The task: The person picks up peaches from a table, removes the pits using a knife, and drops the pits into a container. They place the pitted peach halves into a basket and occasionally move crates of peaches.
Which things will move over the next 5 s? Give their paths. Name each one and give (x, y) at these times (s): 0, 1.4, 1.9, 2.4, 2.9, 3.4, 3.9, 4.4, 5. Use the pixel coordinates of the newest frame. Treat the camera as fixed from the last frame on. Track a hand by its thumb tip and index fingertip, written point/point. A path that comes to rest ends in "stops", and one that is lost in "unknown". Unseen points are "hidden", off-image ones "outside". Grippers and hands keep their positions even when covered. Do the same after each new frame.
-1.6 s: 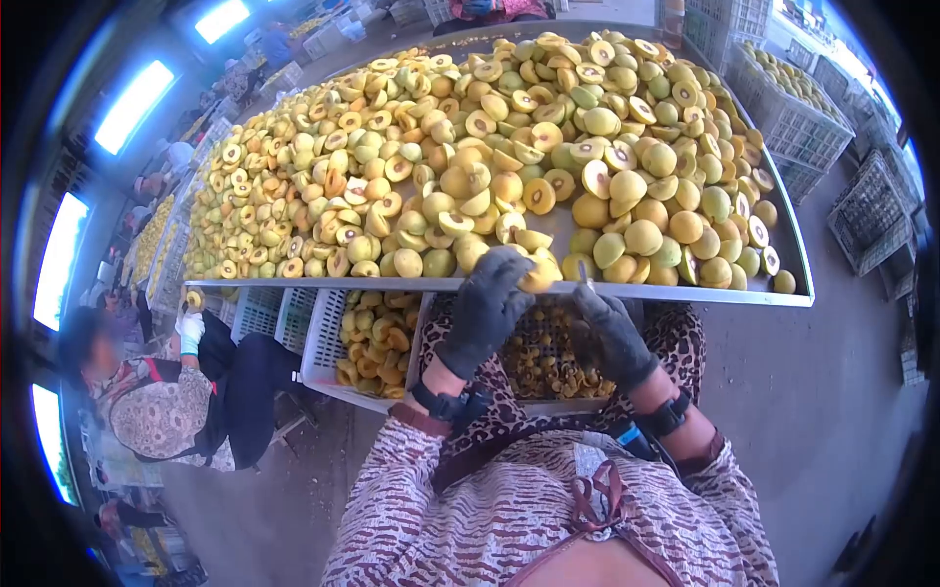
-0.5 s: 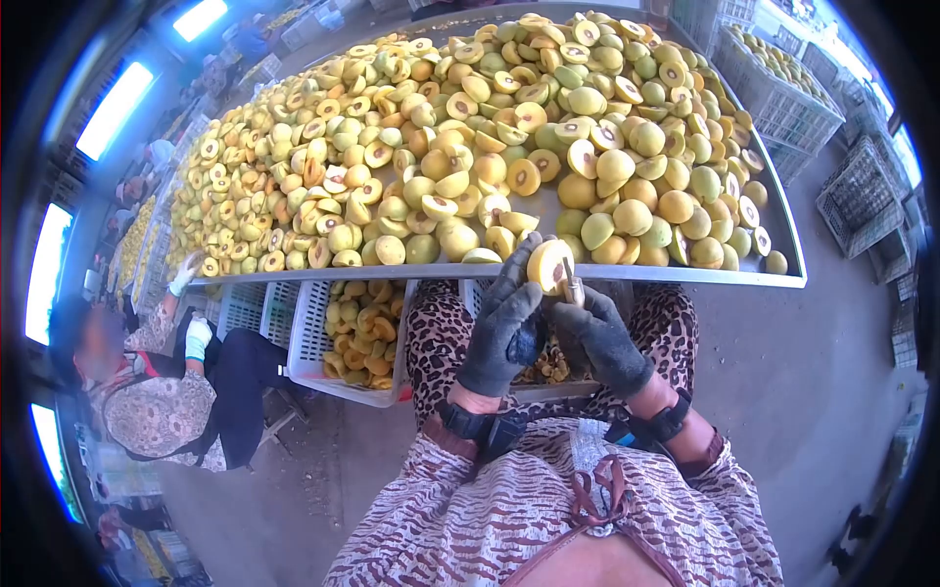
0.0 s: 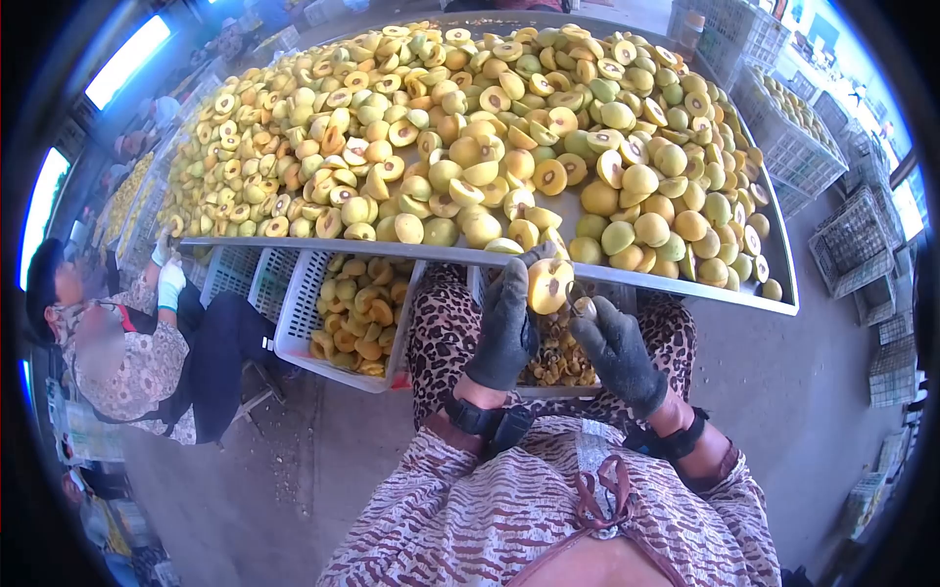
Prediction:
small pitting knife: (580, 305) (565, 313) (556, 310) (558, 306) (546, 287) (562, 299) (594, 280) hidden hidden
yellow peach half: (549, 285) (541, 296) (541, 294) (542, 294) (533, 272) (557, 269) (605, 258) (631, 326) hidden
left hand: (513, 264)/(550, 250) (498, 267)/(542, 271) (501, 268)/(543, 271) (504, 267)/(541, 267) (500, 249)/(531, 253) (523, 234)/(555, 243) (569, 209)/(604, 234) (637, 278)/(635, 298) (359, 245)/(358, 248)
right hand: (573, 322)/(583, 325) (558, 328)/(571, 326) (548, 329)/(564, 328) (555, 312)/(573, 323) (538, 299)/(541, 306) (556, 306)/(543, 301) (591, 290)/(566, 290) (618, 344)/(602, 370) (585, 365)/(595, 356)

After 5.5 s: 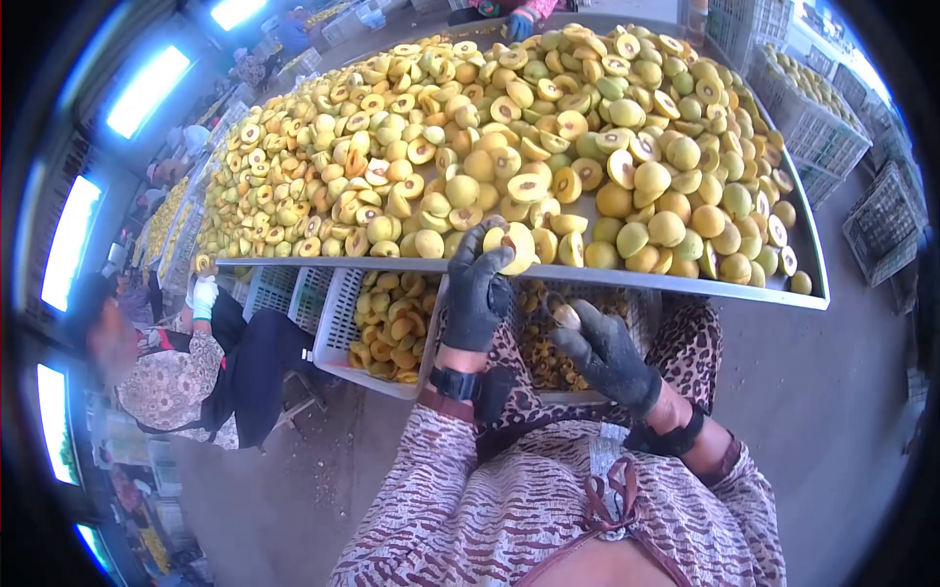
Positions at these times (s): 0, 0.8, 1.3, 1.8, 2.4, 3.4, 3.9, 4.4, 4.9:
small pitting knife: (562, 313) (588, 303) (594, 307) (568, 330) (585, 333) (581, 315) (585, 337) (579, 333) (556, 315)
yellow peach half: (510, 248) (576, 286) (595, 285) (416, 312) hidden hidden hidden hidden hidden
yellow peach half: hidden (492, 220) (492, 220) (492, 220) (471, 213) (580, 293) hidden hidden hidden
yellow peach half: hidden hidden hidden hidden hidden hidden hidden (466, 210) (541, 306)
left hand: (502, 252)/(501, 227) (541, 259)/(580, 255) (565, 237)/(597, 261) (385, 282)/(413, 287) (454, 203)/(473, 194) (542, 254)/(586, 270) (401, 254)/(384, 249) (458, 199)/(465, 185) (505, 268)/(544, 277)
right hand: (558, 331)/(569, 331) (578, 316)/(584, 297) (589, 320)/(582, 310) (574, 360)/(575, 357) (573, 354)/(585, 357) (579, 324)/(571, 330) (587, 352)/(599, 347) (571, 345)/(582, 346) (552, 333)/(567, 331)

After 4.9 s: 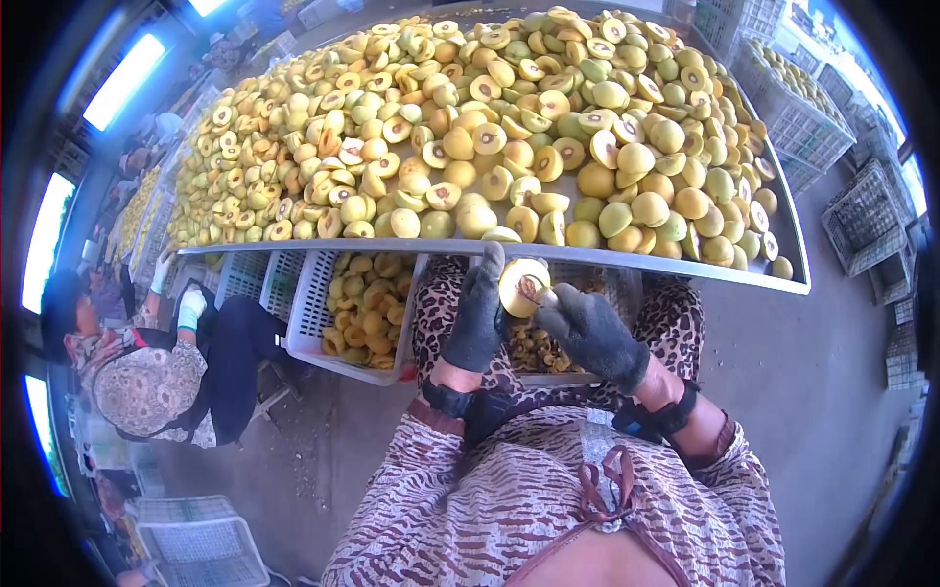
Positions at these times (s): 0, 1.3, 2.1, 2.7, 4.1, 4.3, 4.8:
small pitting knife: (542, 295) (569, 280) (525, 328) (602, 305) (595, 280) (588, 274) (594, 284)
yellow peach half: (524, 286) (560, 259) (418, 308) hidden hidden hidden hidden
yellow peach half: (549, 203) (549, 203) (549, 203) (560, 197) (583, 258) (577, 252) (593, 255)
left hand: (487, 246)/(527, 257) (523, 233)/(561, 232) (374, 279)/(410, 286) (565, 195)/(553, 190) (553, 234)/(581, 225) (539, 225)/(573, 225) (589, 228)/(597, 236)
right hand: (538, 313)/(553, 312) (563, 290)/(556, 276) (539, 352)/(532, 364) (588, 328)/(586, 335) (587, 292)/(583, 297) (580, 285)/(576, 282) (583, 286)/(575, 270)

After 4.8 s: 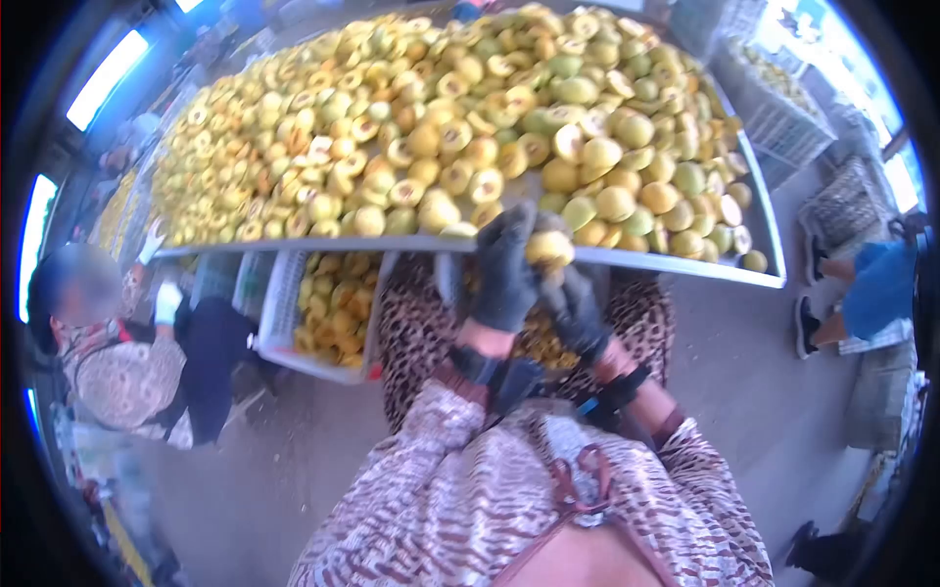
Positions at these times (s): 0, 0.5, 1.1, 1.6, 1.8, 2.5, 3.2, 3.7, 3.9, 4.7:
small pitting knife: (554, 279) (529, 304) (488, 344) (567, 315) (599, 282) (545, 273) (535, 314) (525, 316) (515, 325) (558, 241)
yellow peach half: (549, 249) (564, 270) (403, 294) hidden hidden hidden hidden hidden hidden hidden
yellow peach half: (525, 215) (525, 215) (525, 215) (530, 212) (510, 203) (541, 250) (585, 288) (370, 272) hidden hidden
yellow peach half: (487, 217) (487, 217) (487, 217) (487, 217) (487, 217) (487, 217) (487, 217) (487, 217) (487, 217) (543, 204)
left hand: (543, 221)/(554, 230) (560, 222)/(562, 240) (343, 260)/(382, 278) (540, 225)/(519, 210) (511, 191)/(503, 185) (527, 245)/(539, 225) (533, 242)/(559, 276) (330, 252)/(350, 248) (391, 219)/(384, 215) (540, 206)/(545, 184)
right hand: (543, 281)/(535, 265) (542, 297)/(530, 316) (492, 372)/(483, 364) (555, 328)/(566, 335) (583, 302)/(585, 306) (533, 284)/(530, 280) (510, 355)/(492, 309) (511, 347)/(510, 345) (510, 342)/(515, 342) (544, 258)/(541, 259)

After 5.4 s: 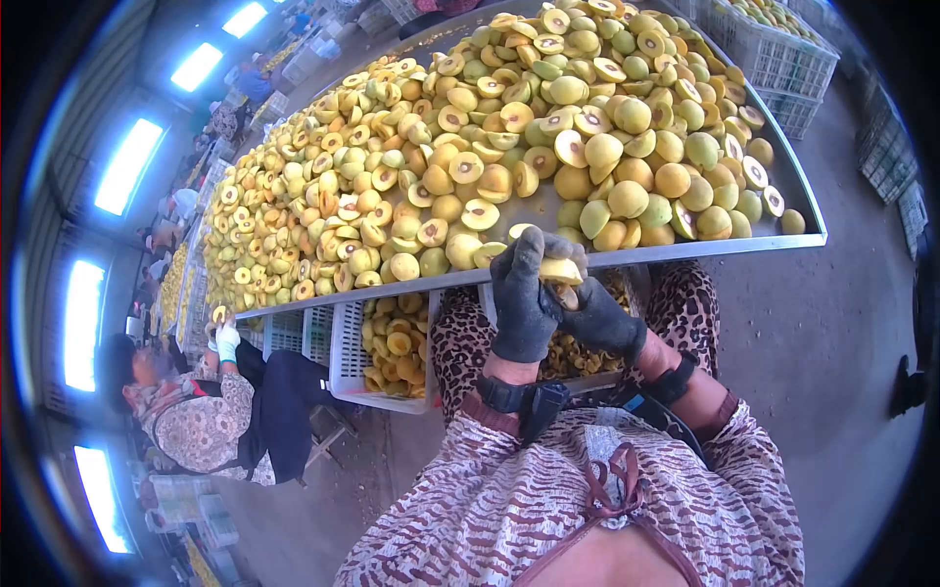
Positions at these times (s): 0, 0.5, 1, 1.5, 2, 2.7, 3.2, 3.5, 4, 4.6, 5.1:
small pitting knife: (564, 293) (571, 316) (591, 243) (560, 280) (555, 291) (559, 309) (551, 313) (556, 344) (528, 342) (604, 278) (580, 223)
yellow peach half: (523, 232) (523, 232) (547, 248) (527, 255) (522, 270) (510, 297) (503, 306) (520, 343) (384, 335) hidden hidden
yellow peach half: (492, 255) (492, 255) (492, 255) (492, 255) (492, 255) (492, 255) (492, 255) (492, 255) (492, 255) (531, 229) (537, 228)
left hand: (525, 236)/(564, 255) (408, 258)/(406, 253) (556, 251)/(542, 221) (491, 252)/(529, 233) (496, 251)/(537, 250) (512, 258)/(551, 268) (492, 258)/(538, 268) (519, 276)/(559, 303) (352, 306)/(382, 309) (535, 242)/(519, 213) (541, 235)/(534, 209)
right hand: (539, 307)/(532, 288) (580, 327)/(587, 323) (573, 263)/(573, 269) (558, 299)/(558, 293) (542, 309)/(543, 303) (540, 328)/(541, 325) (526, 325)/(520, 316) (541, 379)/(521, 348) (517, 370)/(517, 366) (582, 299)/(588, 296) (564, 239)/(574, 234)

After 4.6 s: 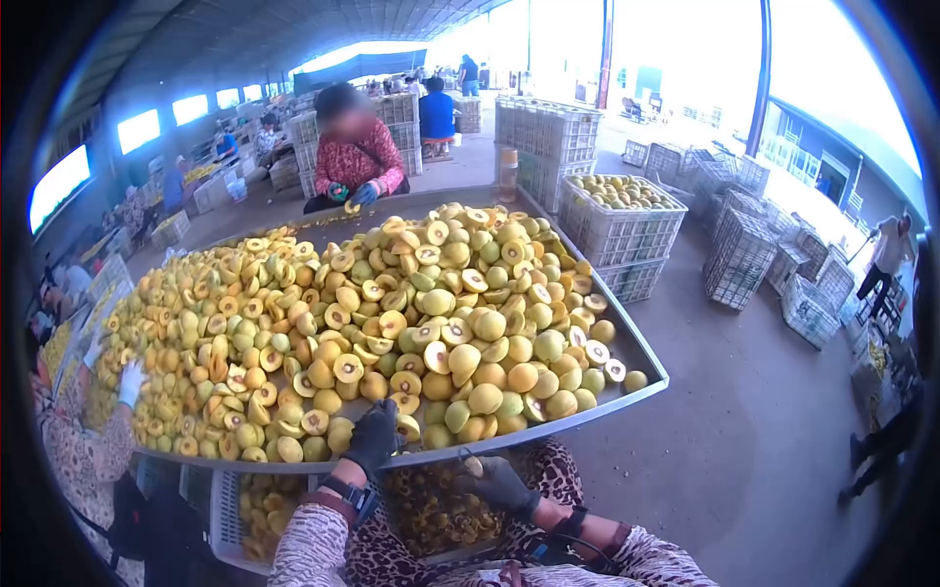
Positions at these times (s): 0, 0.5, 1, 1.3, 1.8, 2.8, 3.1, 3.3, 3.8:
small pitting knife: (470, 462) (446, 420) (417, 453) (417, 476) (407, 469) (415, 476) (413, 477) (407, 483) (416, 504)
yellow peach half: (407, 427) (413, 425) (387, 443) (382, 463) (387, 460) (392, 467) (396, 466) (398, 468) (409, 482)
left hand: (407, 436)/(393, 411) (412, 430)/(406, 408) (365, 444)/(383, 425) (354, 454)/(383, 432) (350, 442)/(382, 435) (362, 433)/(396, 439) (366, 433)/(397, 440) (372, 444)/(391, 445) (358, 460)/(406, 468)
right hand: (454, 481)/(458, 478) (434, 434)/(441, 429) (418, 470)/(428, 468) (420, 492)/(426, 490) (405, 485)/(411, 484) (414, 485)/(411, 486) (413, 486)/(409, 493) (402, 492)/(393, 500) (415, 515)/(407, 523)

